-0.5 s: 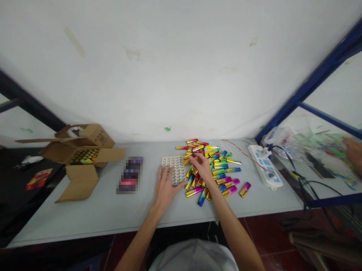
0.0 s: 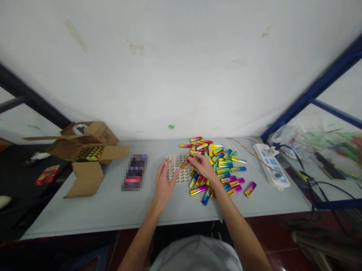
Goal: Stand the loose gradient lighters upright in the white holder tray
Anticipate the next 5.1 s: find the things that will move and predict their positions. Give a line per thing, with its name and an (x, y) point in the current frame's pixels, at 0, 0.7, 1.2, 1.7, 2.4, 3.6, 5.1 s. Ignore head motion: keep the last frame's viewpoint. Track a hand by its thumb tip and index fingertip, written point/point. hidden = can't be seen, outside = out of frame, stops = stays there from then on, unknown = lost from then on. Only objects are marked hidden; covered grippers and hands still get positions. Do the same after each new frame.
red-gold gradient lighter: (184, 163) (171, 161) (160, 160) (163, 160) (168, 151) stops
red-gold gradient lighter: (186, 146) (186, 146) (186, 146) (186, 146) (186, 146) hidden (163, 166)
left hand: (178, 170)/(173, 160) (176, 165)/(175, 162) (160, 152)/(163, 164) (159, 153)/(164, 160) (169, 152)/(169, 150) unknown
right hand: (188, 158)/(190, 161) (185, 163)/(182, 161) (178, 173)/(177, 165) (178, 172)/(178, 166) (178, 173)/(178, 165) (209, 169)/(205, 164) (181, 170)/(178, 165)

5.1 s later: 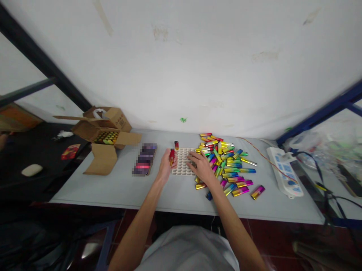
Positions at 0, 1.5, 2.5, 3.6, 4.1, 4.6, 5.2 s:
red-gold gradient lighter: (172, 157) (176, 145) stops
red-gold gradient lighter: hidden (202, 138) (189, 139) (167, 154) (173, 149) (176, 148) (176, 148)
left hand: (171, 148)/(175, 156) (202, 137)/(205, 135) (193, 140)/(191, 139) (174, 152)/(172, 157) (175, 150)/(175, 148) (179, 150)/(179, 148) (181, 148)/(178, 135)
right hand: (188, 163)/(186, 158) (207, 160)/(203, 153) (203, 156)/(203, 155) (188, 164)/(186, 158) stops

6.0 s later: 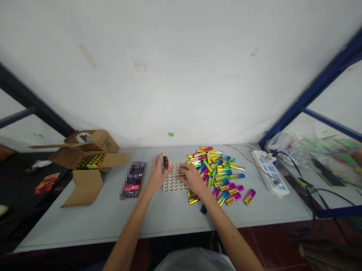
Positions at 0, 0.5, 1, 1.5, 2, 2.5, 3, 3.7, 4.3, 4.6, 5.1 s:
red-gold gradient lighter: hidden hidden (195, 155) (178, 160) (162, 175) (156, 176) (164, 168) (167, 163) stops
red-gold gradient lighter: hidden hidden hidden hidden hidden hidden hidden hidden (192, 151) (186, 149) (167, 174)
left hand: (171, 165)/(165, 154) (196, 157)/(197, 157) (196, 157)/(196, 159) (183, 162)/(180, 163) (162, 167)/(165, 179) (155, 168)/(160, 175) (168, 169)/(168, 166) (169, 167)/(171, 159) (196, 153)/(196, 152) (189, 151)/(188, 150) (169, 164)/(170, 175)
right hand: (178, 177)/(178, 174) (217, 177)/(215, 172) (224, 173)/(221, 169) (208, 172)/(205, 168) (184, 170)/(180, 170) (179, 180)/(178, 173) (177, 182)/(177, 172) (175, 181)/(176, 172) (208, 175)/(204, 169) (208, 175)/(203, 170) (189, 173)/(184, 172)

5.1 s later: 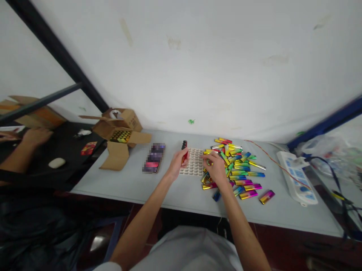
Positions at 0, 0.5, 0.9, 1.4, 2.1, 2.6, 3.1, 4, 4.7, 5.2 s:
red-gold gradient lighter: (184, 157) (180, 157) (178, 158) (181, 150) stops
red-gold gradient lighter: hidden hidden hidden hidden hidden hidden hidden (184, 158) (172, 158) (181, 153)
left hand: (188, 148)/(187, 159) (182, 151)/(182, 160) (179, 149)/(181, 155) (183, 152)/(184, 149) (185, 155)/(186, 150) (191, 153)/(192, 151) unknown
right hand: (205, 160)/(200, 158) (195, 161)/(193, 158) (194, 164)/(192, 159) (192, 167)/(191, 159) (192, 166)/(191, 159) (216, 163)/(214, 157) (238, 171)/(234, 164) (202, 161)/(201, 157) (190, 170)/(191, 160) (191, 175)/(191, 162)

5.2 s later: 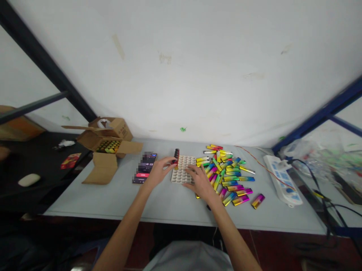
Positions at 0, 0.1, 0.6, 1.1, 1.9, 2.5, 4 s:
red-gold gradient lighter: hidden hidden hidden (215, 147) (213, 149) (207, 151) (170, 168)
left hand: (177, 165)/(178, 161) (177, 165)/(179, 161) (177, 167)/(181, 163) (185, 161)/(187, 156) (213, 151)/(213, 151) (208, 153)/(207, 154) (173, 169)/(173, 169)
right hand: (185, 184)/(184, 171) (185, 184)/(184, 171) (185, 184)/(185, 171) (192, 181)/(195, 168) (238, 177)/(235, 170) (234, 176)/(230, 172) (186, 186)/(187, 170)

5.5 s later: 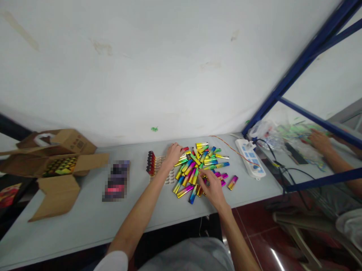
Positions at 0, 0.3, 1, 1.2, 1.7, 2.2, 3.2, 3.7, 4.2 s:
red-gold gradient lighter: (183, 150) (181, 148) (141, 181) (137, 186) (141, 187) (140, 187) (149, 176) stops
left hand: (183, 150)/(184, 152) (181, 150)/(183, 149) (143, 176)/(147, 178) (135, 175)/(143, 187) (140, 177)/(144, 188) (138, 177)/(145, 183) (153, 178)/(154, 175) (152, 180)/(149, 170) (188, 189)/(188, 180)
right hand: (201, 177)/(197, 171) (197, 174)/(193, 169) (168, 179)/(168, 173) (167, 183)/(165, 178) (169, 181)/(167, 180) (170, 182)/(167, 179) (168, 185)/(164, 176) (176, 179)/(173, 174) (212, 174)/(212, 171)

